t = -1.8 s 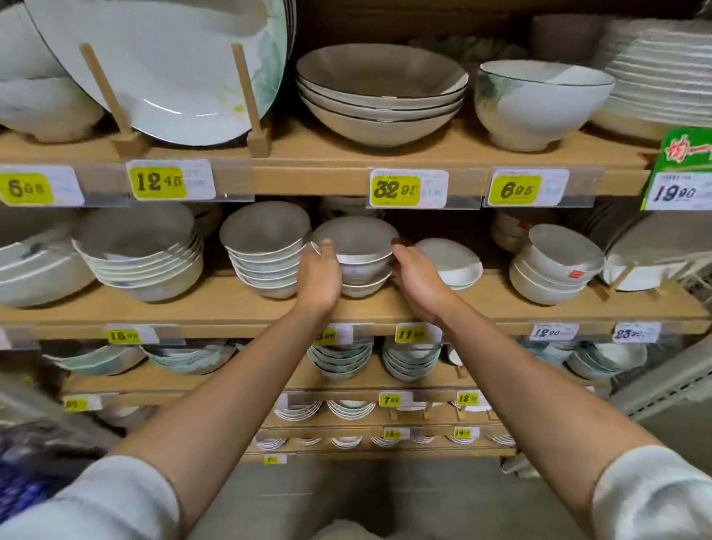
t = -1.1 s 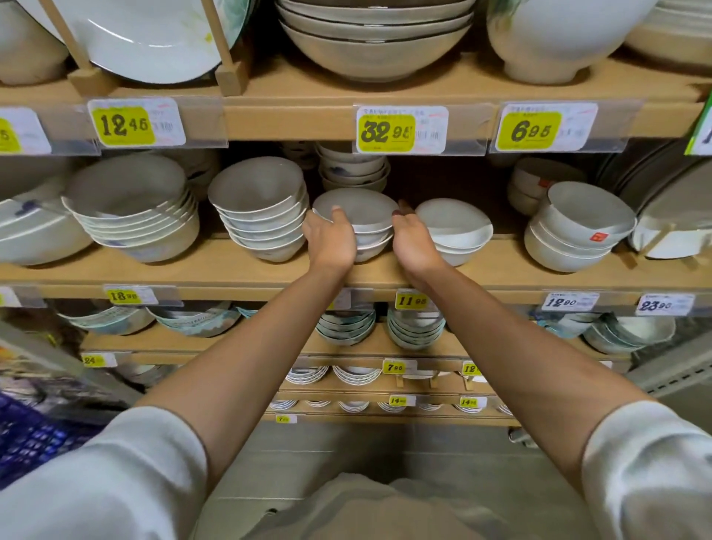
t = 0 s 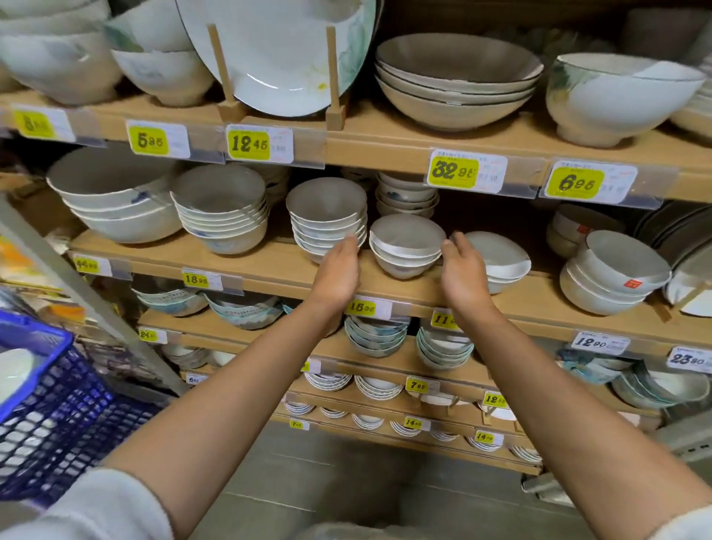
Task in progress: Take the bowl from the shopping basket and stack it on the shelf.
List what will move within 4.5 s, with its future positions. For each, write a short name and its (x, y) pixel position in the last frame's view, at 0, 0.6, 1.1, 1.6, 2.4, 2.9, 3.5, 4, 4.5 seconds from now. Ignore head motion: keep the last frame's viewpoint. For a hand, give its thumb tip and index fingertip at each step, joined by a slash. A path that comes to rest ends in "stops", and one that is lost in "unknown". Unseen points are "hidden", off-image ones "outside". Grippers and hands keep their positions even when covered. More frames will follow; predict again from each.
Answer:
white ceramic bowl: hidden outside outside outside outside outside outside outside (0, 469)
left hand: (350, 234)/(368, 247) outside outside outside outside outside outside outside (2, 399)/(56, 402)
right hand: (446, 238)/(450, 231) (150, 319)/(147, 308) outside outside outside outside outside outside (4, 511)/(72, 473)

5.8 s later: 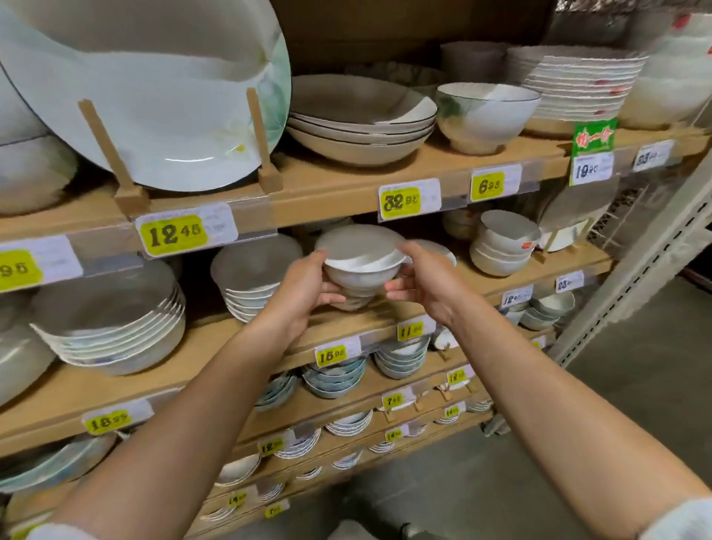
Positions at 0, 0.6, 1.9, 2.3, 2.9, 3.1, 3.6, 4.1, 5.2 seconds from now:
white ceramic bowl: (362, 258) (345, 257) (347, 262) stops
left hand: (323, 251)/(335, 259) (316, 266)/(327, 279) (326, 285)/(315, 276) (246, 384)/(268, 374) outside unknown
right hand: (397, 245)/(387, 257) (378, 246)/(368, 248) (380, 258)/(376, 256) (360, 311)/(354, 303) outside outside outside outside outside

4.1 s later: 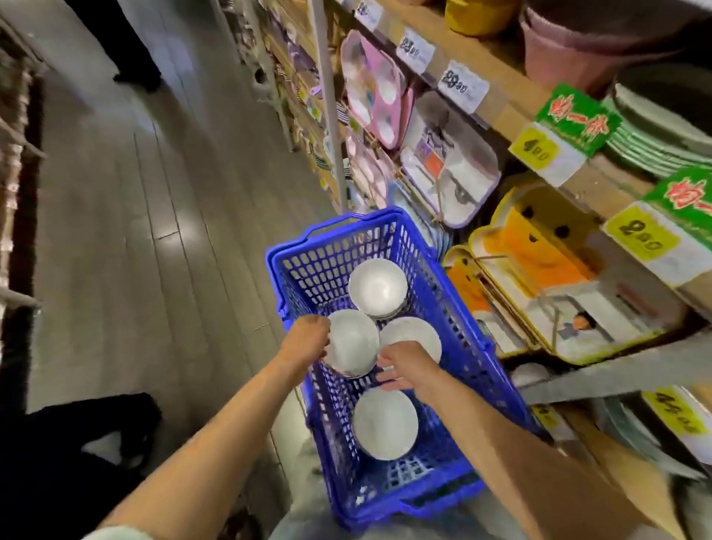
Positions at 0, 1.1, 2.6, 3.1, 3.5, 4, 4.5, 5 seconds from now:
left hand: (325, 324)/(332, 332) (354, 303)/(346, 314) unknown

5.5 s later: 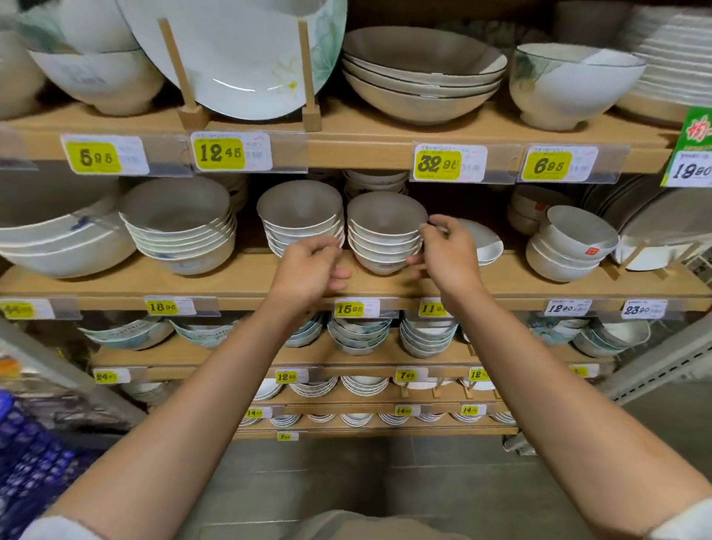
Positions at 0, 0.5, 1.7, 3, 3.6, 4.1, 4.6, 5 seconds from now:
white ceramic bowl: hidden outside outside outside outside outside outside (313, 387)
left hand: (334, 249)/(340, 242) outside outside outside outside outside outside (208, 349)/(262, 360)
right hand: (424, 225)/(426, 216) (155, 358)/(135, 364) outside outside outside outside outside (279, 415)/(288, 410)

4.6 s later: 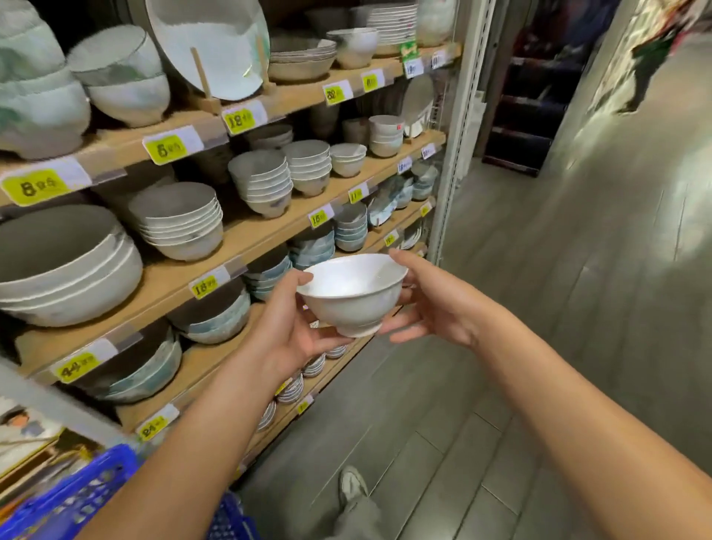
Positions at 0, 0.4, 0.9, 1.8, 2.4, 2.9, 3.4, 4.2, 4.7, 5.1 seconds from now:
white ceramic bowl: (352, 293) (351, 211) (329, 159) (305, 140) (305, 146) stops
left hand: (319, 283)/(333, 279) (322, 193)/(338, 200) (314, 153)/(317, 154) (294, 143)/(300, 145) (296, 150)/(301, 157) (310, 150)/(314, 147) (263, 347)/(263, 327) outside outside outside
right hand: (386, 253)/(368, 287) (375, 183)/(367, 201) (353, 144)/(346, 156) (320, 127)/(319, 130) (321, 143)/(317, 137) (336, 136)/(331, 140) (296, 243)/(290, 244) outside outside outside

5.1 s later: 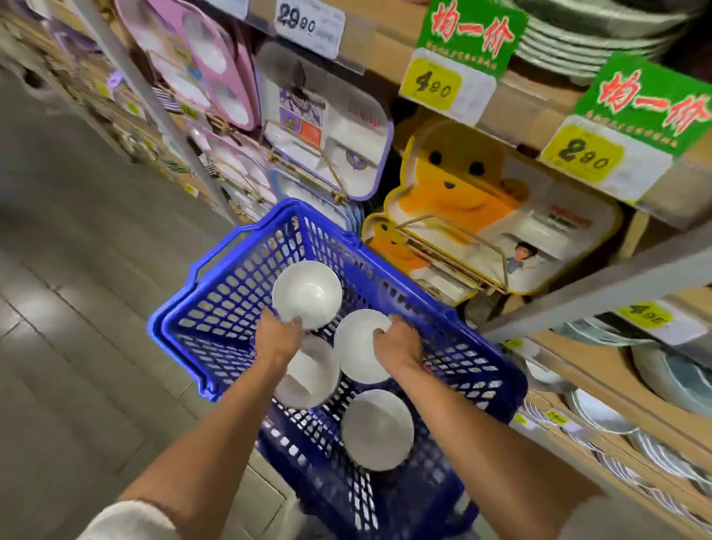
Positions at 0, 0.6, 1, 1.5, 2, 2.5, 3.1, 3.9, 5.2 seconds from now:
white ceramic bowl: (307, 294) (307, 291) (333, 293) outside hidden outside outside outside outside
left hand: (296, 320)/(277, 318) (288, 283)/(283, 284) (288, 288)/(297, 274) (636, 528)/(652, 486) unknown
right hand: (380, 330)/(392, 319) (334, 295)/(341, 286) (380, 288)/(383, 280) outside unknown

